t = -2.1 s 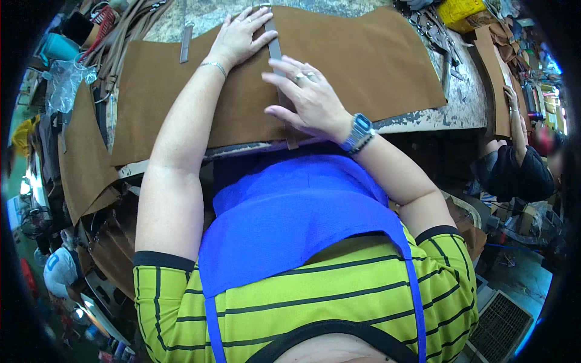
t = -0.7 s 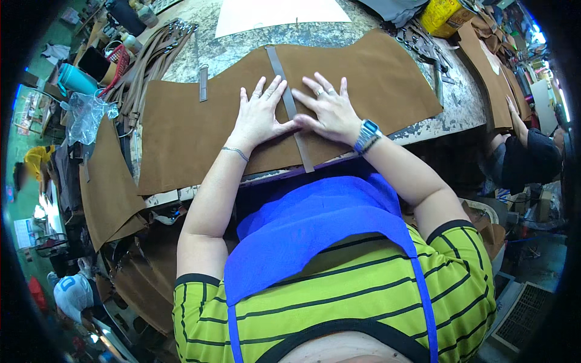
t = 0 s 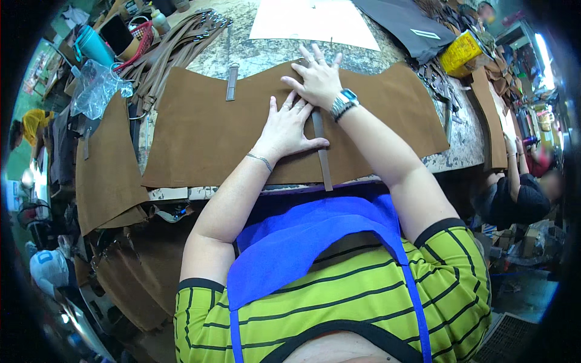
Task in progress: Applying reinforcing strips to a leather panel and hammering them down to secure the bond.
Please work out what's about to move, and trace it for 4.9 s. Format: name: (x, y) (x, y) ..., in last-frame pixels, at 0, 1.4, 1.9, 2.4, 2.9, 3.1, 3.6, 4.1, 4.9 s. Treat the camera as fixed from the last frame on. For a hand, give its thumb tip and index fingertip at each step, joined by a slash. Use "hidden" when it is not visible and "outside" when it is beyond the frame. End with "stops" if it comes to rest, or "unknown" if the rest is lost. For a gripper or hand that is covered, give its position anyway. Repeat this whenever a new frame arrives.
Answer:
hammer: (448, 116) (448, 116) (448, 116) (448, 116) (451, 115) (459, 115) (347, 81) (349, 149) (456, 138)
right hand: (285, 79)/(295, 60) (335, 173)/(333, 168) (334, 173)/(333, 168) (383, 145)/(385, 141) (446, 122)/(453, 121) (453, 121)/(453, 124) (353, 103)/(358, 94) (360, 175)/(362, 160) (454, 152)/(461, 147)

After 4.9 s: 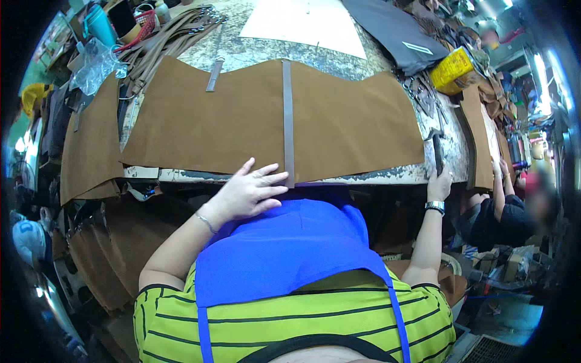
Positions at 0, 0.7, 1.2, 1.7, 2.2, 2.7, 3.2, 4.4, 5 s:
brown leather panel: (287, 118) (285, 120) (222, 127) (91, 247) (109, 228) stops
leather strip with metal ring: (289, 119) (290, 119) (234, 118) (85, 249) hidden hidden hidden hidden hidden
brown leather panel: hidden hidden hidden hidden hidden (421, 294) (418, 292) (445, 292) (487, 286)
left hand: (274, 200)/(281, 183) (161, 100)/(146, 99) (67, 105)/(66, 97) unknown
right hand: (434, 164)/(442, 160) (407, 132)/(423, 129) (467, 61)/(467, 50) (182, 203)/(173, 177) (348, 194)/(345, 191) (388, 272)/(398, 270) (400, 272)/(410, 274) (489, 310)/(492, 309) unknown

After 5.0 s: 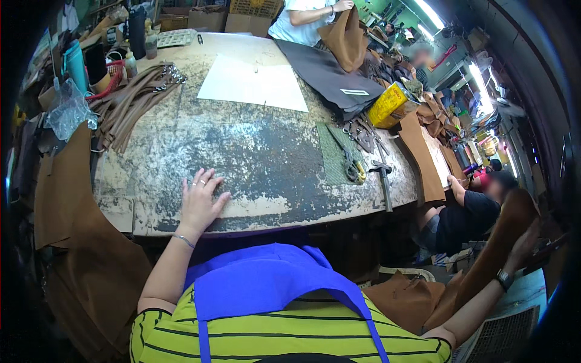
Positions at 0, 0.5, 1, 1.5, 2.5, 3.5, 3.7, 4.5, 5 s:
brown leather panel: (463, 281) (321, 198) (257, 209) (254, 202) (243, 163) (237, 176) stops
leather strip with metal ring: hidden hidden hidden hidden hidden hidden hidden (102, 117) (165, 136)
left hand: (227, 195)/(220, 179) (257, 212)/(239, 174) (140, 195)/(133, 182) (114, 199)/(106, 180) (125, 157)/(126, 155) (112, 153)/(111, 136) (109, 161)/(106, 149) (104, 111)/(104, 106) (170, 147)/(168, 134)
right hand: (529, 226)/(533, 217) (236, 178)/(236, 175) (340, 179)/(360, 166) (370, 181)/(371, 175) (352, 168)/(354, 165) (357, 170)/(359, 167) (360, 165)/(365, 156) (429, 250)/(391, 231) (287, 339)/(217, 358)

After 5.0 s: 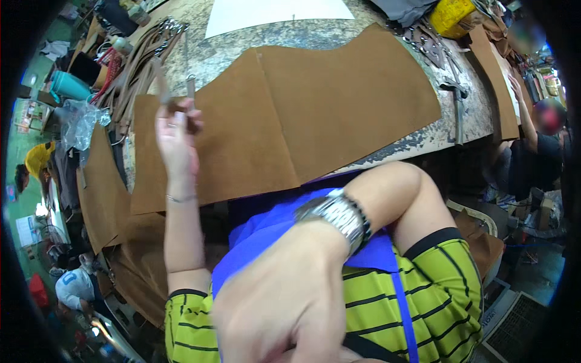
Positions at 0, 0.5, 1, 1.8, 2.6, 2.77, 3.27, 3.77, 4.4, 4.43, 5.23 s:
leather strip with metal ring: (171, 102) (267, 148) (253, 162) (295, 124) (281, 117) (281, 117) (281, 125) (279, 127) (281, 123) stops
left hand: (180, 111)/(174, 98) (298, 196)/(302, 191) (241, 144)/(249, 125) (295, 158)/(294, 137) (289, 162)/(286, 141) (289, 162)/(286, 141) (265, 77)/(259, 56) (263, 76)/(257, 58) (263, 73)/(258, 55) (262, 73)/(258, 55) (145, 141)/(127, 140)
right hand: outside (272, 160)/(274, 159) (293, 201)/(296, 190) (291, 52)/(287, 51) (257, 47)/(262, 47) (257, 48)/(260, 48) (254, 47)/(257, 45) (300, 179)/(291, 150) (307, 185)/(304, 180) (307, 185)/(304, 181) (420, 86)/(433, 80)

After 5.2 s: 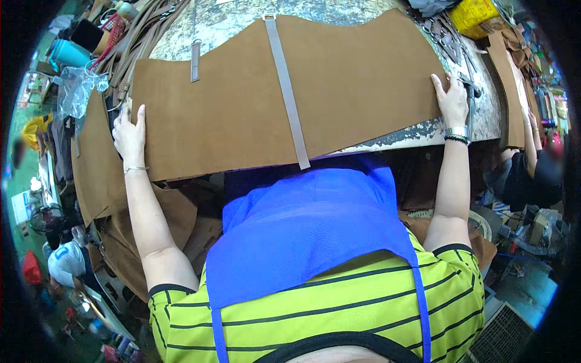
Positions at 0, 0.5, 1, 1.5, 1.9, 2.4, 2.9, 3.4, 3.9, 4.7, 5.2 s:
brown leather panel: (285, 89) (291, 83) (292, 78) stops
leather strip with metal ring: (287, 90) (292, 85) (294, 81) (298, 84) (290, 86) (294, 82) (291, 76) (291, 76) (291, 71) (296, 74) (297, 76)
left hand: (142, 107)/(124, 107) (139, 93)/(131, 97) (216, 51)/(210, 34) (283, 52)/(283, 29) (281, 52)/(274, 25) (291, 63)/(282, 34) (282, 44)/(272, 20) (309, 150)/(304, 116) (309, 158)/(309, 138) stops
right hand: (435, 75)/(448, 72) (451, 63)/(458, 63) (389, 84)/(396, 68) (321, 145)/(316, 138) (320, 150)/(314, 145) (309, 167)/(310, 147) unknown

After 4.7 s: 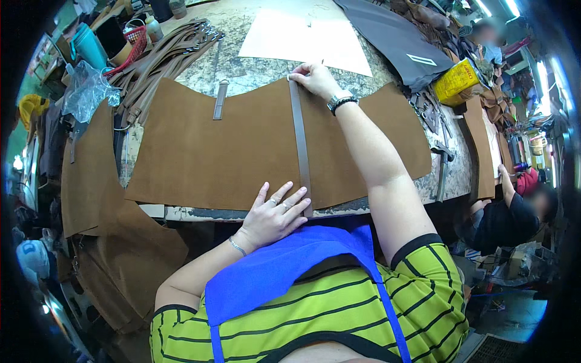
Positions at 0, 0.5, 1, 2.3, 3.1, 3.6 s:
hammer: (442, 169) (442, 169) (442, 169) (447, 169) (335, 154) (337, 223)
left hand: (303, 221)/(306, 202) (303, 221)/(306, 202) (301, 131)/(301, 111) (297, 94)/(294, 79) (291, 100)/(291, 82) (290, 110)/(292, 92)
right hand: (291, 77)/(294, 77) (291, 78)/(293, 77) (287, 81)/(289, 78) (447, 168)/(450, 170) (332, 169)/(338, 159) (345, 235)/(348, 221)

